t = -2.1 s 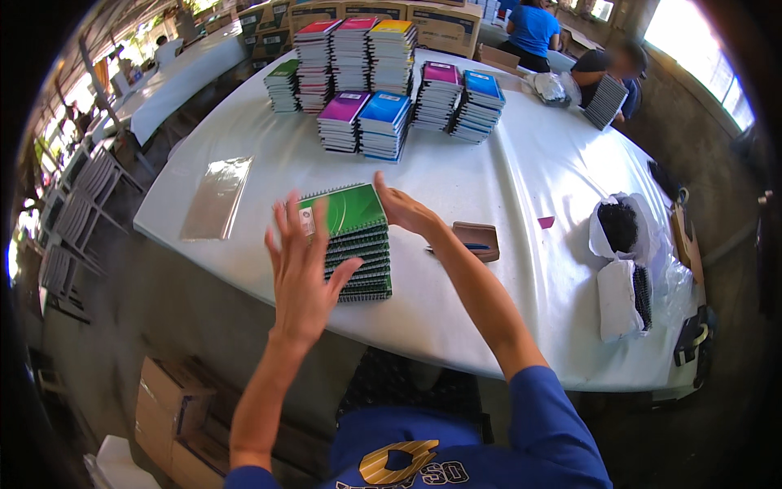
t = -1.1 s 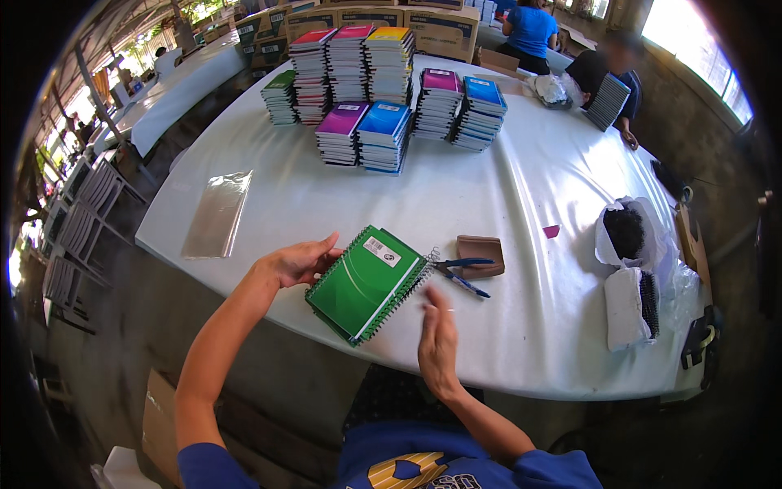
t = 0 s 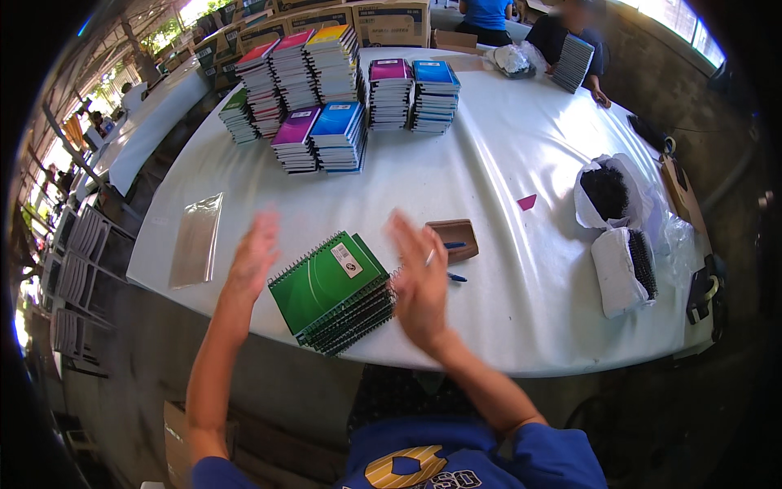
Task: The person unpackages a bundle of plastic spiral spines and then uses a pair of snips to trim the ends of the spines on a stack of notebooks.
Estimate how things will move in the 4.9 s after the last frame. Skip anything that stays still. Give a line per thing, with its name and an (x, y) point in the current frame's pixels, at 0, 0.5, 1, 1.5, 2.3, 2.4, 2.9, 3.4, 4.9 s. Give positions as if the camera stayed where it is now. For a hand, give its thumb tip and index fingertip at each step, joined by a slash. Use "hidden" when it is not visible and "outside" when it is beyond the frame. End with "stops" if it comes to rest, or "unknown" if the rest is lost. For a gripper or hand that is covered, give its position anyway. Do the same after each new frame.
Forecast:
stack of green spiral notebooks: (332, 291) (332, 291) (336, 295) (333, 287) (338, 305) stops
blue-handled snips: (452, 262) (452, 262) (452, 262) (452, 262) (433, 303) (437, 310) (409, 326) (379, 319) (379, 336)
left hand: (265, 222)/(283, 220) (238, 248)/(251, 231) (351, 215)/(360, 254) (330, 218)/(333, 257) (372, 300)/(367, 280) (372, 298)/(370, 280) (395, 275)/(410, 240) (375, 272)/(420, 251) (380, 275)/(433, 258)
right hand: (372, 278)/(385, 234) (351, 291)/(376, 260) (312, 366)/(309, 324) (303, 332)/(295, 308) (442, 316)/(439, 301) (444, 323)/(446, 301) (423, 314)/(392, 331) (402, 286)/(357, 325) (399, 303)/(359, 340)

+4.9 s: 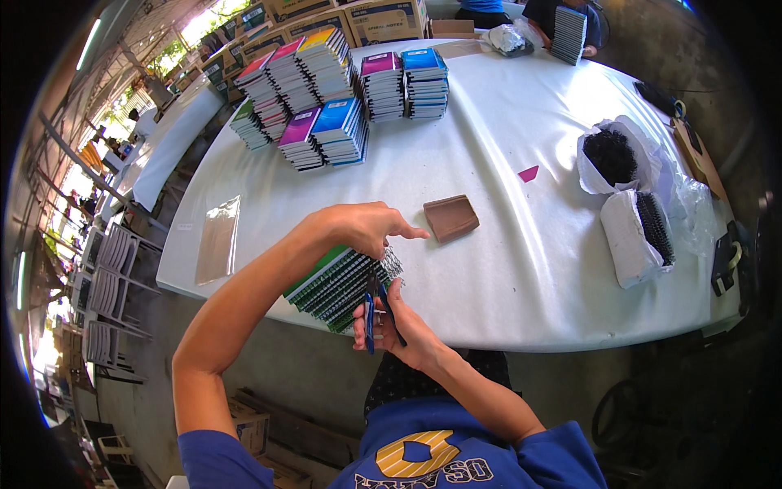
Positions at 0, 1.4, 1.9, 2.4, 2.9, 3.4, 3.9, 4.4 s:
blue-handled snips: (376, 308) (383, 308) (386, 308) (389, 312) stops
left hand: (378, 252)/(430, 232) (383, 260)/(429, 247) (384, 261)/(430, 249) (386, 266)/(432, 251) (385, 264)/(426, 251) (391, 266)/(426, 259) (397, 268)/(398, 272) (392, 271)/(407, 267)
right hand: (396, 277)/(361, 316) (403, 280)/(367, 319) (406, 277)/(371, 315) (407, 284)/(374, 320) (407, 286)/(376, 324) stops

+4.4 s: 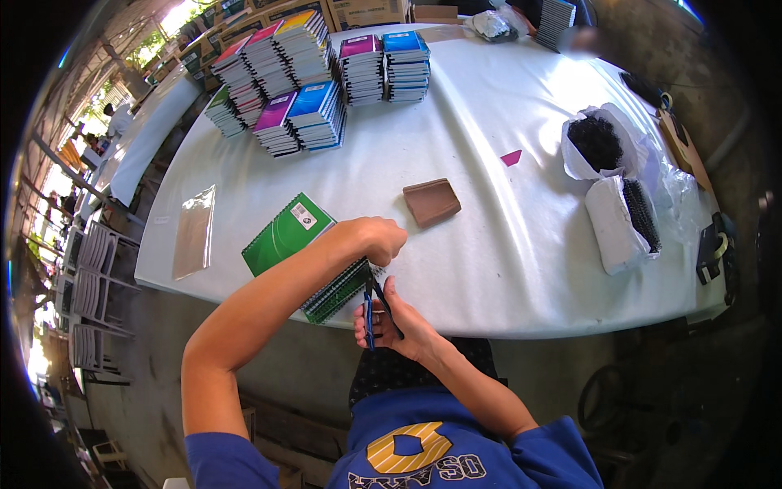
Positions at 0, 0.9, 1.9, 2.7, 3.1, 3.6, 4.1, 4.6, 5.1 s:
blue-handled snips: (374, 303) (375, 302) (380, 306) (382, 313) (382, 315) (386, 297) (387, 309) (387, 311) (391, 301)
right hand: (391, 277)/(360, 315) (389, 273)/(359, 310) (393, 283)/(370, 320) (393, 283)/(368, 322) (394, 285)/(368, 325) (395, 271)/(377, 308) (395, 278)/(370, 315) (393, 280)/(372, 317) (397, 279)/(388, 316)

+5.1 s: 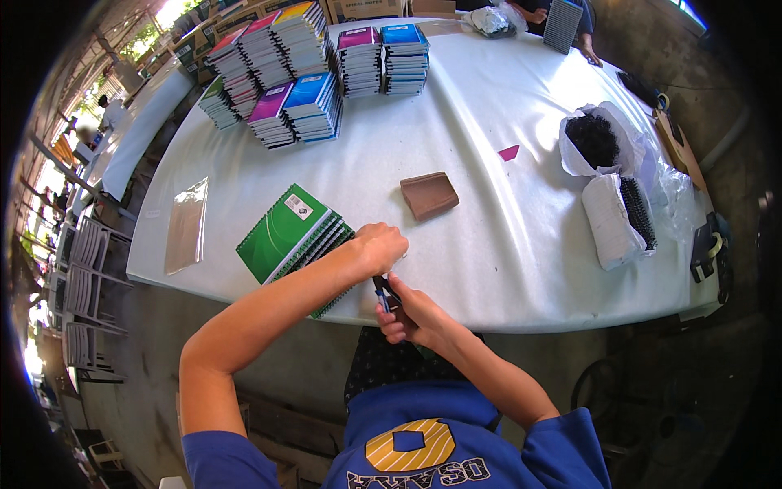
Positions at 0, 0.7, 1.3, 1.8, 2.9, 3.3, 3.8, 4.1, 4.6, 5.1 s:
stack of green spiral notebooks: (303, 249) (301, 250) (301, 250) (301, 250) (299, 245) (295, 236) stops
blue-handled snips: (386, 296) (485, 249) (485, 249) (485, 249) (472, 253) (447, 284) (363, 207) (342, 199) (342, 219) (347, 224)
bunch of black spiral offcuts: hidden (389, 266) (386, 243) hidden hidden hidden hidden hidden hidden hidden
left hand: (375, 260)/(380, 257) (381, 236)/(392, 183) (238, 330)/(207, 290) (284, 344)/(247, 327) (310, 309)/(277, 286) (290, 290)/(258, 259) (323, 225)/(320, 195) (329, 230)/(325, 201) (333, 240)/(325, 200) (333, 243)/(322, 199)
right hand: (392, 274)/(384, 311) (378, 303)/(379, 232) (373, 264)/(367, 228) (345, 188)/(357, 187) (474, 249)/(488, 234) (449, 302)/(441, 269) (385, 227)/(360, 189) (364, 213)/(335, 202) (360, 211)/(347, 196) (386, 216)/(373, 203)

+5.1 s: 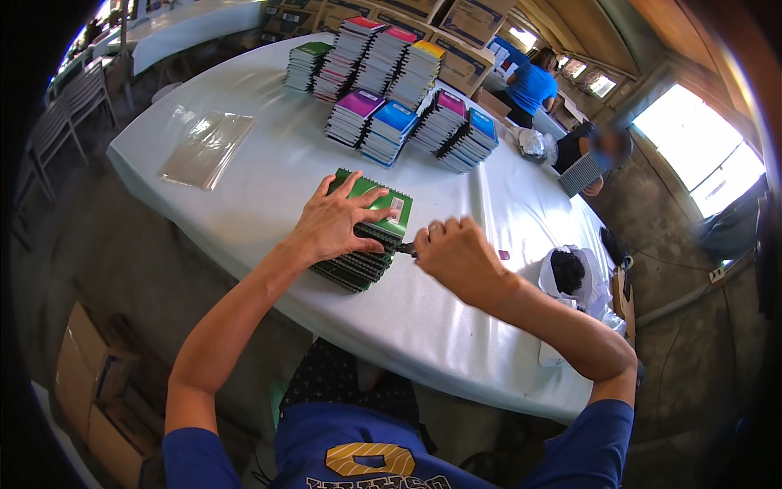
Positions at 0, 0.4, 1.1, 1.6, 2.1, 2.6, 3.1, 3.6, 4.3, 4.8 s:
blue-handled snips: (411, 248) (425, 223) (422, 234) (418, 236) (414, 238) (400, 258) (391, 266) (388, 277) (380, 279) (404, 267)
right hand: (441, 258)/(440, 244) (429, 250)/(417, 244) (426, 260)/(419, 256) (422, 270)/(421, 267) (417, 267)/(411, 262) (428, 260)/(421, 253) (421, 279)/(418, 270) (416, 288)/(414, 285) (412, 308)/(411, 299) (405, 286)/(399, 281)

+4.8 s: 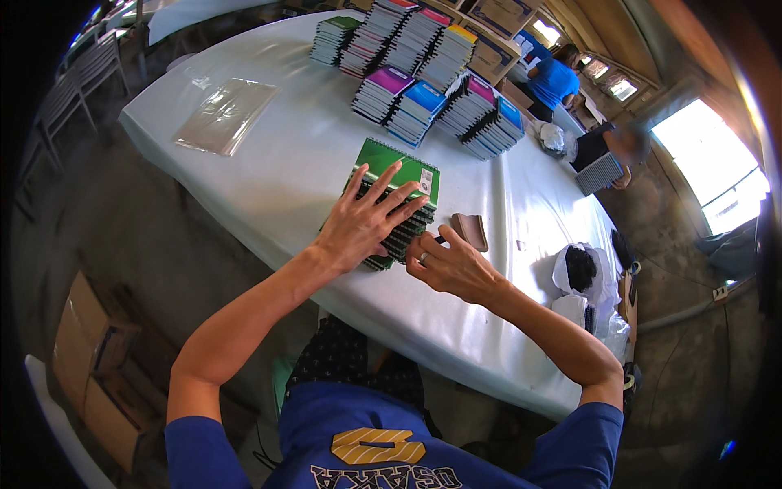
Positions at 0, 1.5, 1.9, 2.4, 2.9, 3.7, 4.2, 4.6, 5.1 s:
blue-handled snips: (428, 247) (411, 272) (407, 265) (396, 265) (394, 264) (399, 268) (402, 271) (446, 294) (468, 289)
right hand: (427, 266)/(422, 261) (436, 275)/(431, 262) (428, 276)/(423, 270) (424, 278)/(430, 269) (422, 270)/(412, 264) (409, 271)/(397, 264) (404, 289)/(403, 280) (449, 297)/(454, 281) (380, 131)/(369, 169)

